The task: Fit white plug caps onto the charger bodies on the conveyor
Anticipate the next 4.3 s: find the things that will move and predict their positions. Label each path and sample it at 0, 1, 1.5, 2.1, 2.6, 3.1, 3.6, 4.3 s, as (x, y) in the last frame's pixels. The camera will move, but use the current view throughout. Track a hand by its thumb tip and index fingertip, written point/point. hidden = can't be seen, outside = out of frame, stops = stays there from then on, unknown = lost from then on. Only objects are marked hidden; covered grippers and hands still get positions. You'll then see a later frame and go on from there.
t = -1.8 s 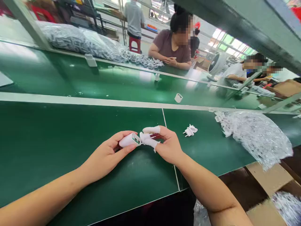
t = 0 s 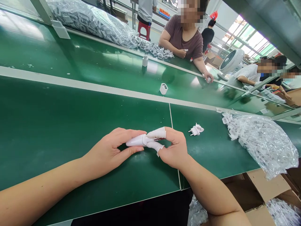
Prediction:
white charger body: (135, 141) (132, 109) (123, 67) (115, 68) stops
white plug cap: (146, 140) (147, 106) (120, 60) (110, 59) stops
white charger body: (163, 89) (163, 89) (163, 89) (147, 78) (171, 141) (142, 136) (146, 137) (139, 134)
white plug cap: (194, 131) (193, 127) (193, 126) (194, 115) (184, 119) (160, 129) (165, 126) (151, 133)
left hand: (142, 147)/(146, 136) (142, 117)/(136, 111) (122, 78)/(109, 65) (141, 78)/(134, 75) (151, 131)/(141, 120) (146, 139)/(145, 130) (146, 136)/(144, 130) (146, 138)/(146, 128)
right hand: (144, 142)/(144, 140) (174, 130)/(180, 108) (188, 129)/(188, 121) (185, 118)/(184, 109) (166, 114)/(171, 118) (153, 131)/(157, 127) (153, 128)/(160, 117) (146, 137)/(150, 129)

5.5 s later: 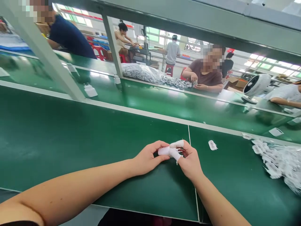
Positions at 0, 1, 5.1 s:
white plug cap: (213, 145) (213, 145) (199, 139)
left hand: (171, 158)/(171, 150) (168, 145)/(168, 147) outside
right hand: (170, 151)/(170, 149) (169, 153)/(168, 147) (199, 138)/(192, 132)

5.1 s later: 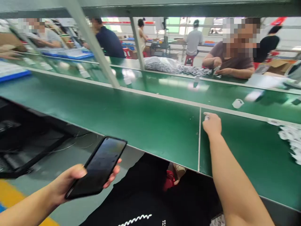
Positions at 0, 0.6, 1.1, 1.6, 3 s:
black smartphone: (98, 167) (103, 154) (106, 149) (104, 143) (108, 130)
left hand: (87, 175)/(118, 164) (81, 135)/(124, 143) (85, 131)/(126, 141) (81, 127)/(126, 136) (81, 114)/(128, 126)

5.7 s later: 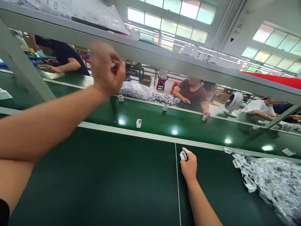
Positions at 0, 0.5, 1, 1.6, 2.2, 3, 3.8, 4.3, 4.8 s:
white plug cap: (183, 155) (186, 155) (166, 162) (155, 170) (156, 172) (157, 173) (157, 172) (157, 175) (155, 175)
white charger body: (139, 124) (143, 126) (154, 170) (148, 171) (149, 172) (148, 174) (148, 174) (149, 176) (147, 177)
left hand: (122, 69)/(120, 65) (145, 122)/(143, 121) (159, 173)/(155, 160) (154, 176)/(158, 164) (153, 176)/(157, 165) (153, 178)/(159, 162) (152, 176)/(159, 160) (151, 181)/(159, 164) (151, 178)/(157, 160)
right hand: (183, 155)/(181, 149) (178, 152)/(181, 148) (164, 163)/(163, 154) (158, 172)/(154, 168) (160, 173)/(155, 169) (160, 173)/(156, 171) (161, 173)/(157, 171) (160, 176)/(154, 174) (155, 176)/(153, 169)

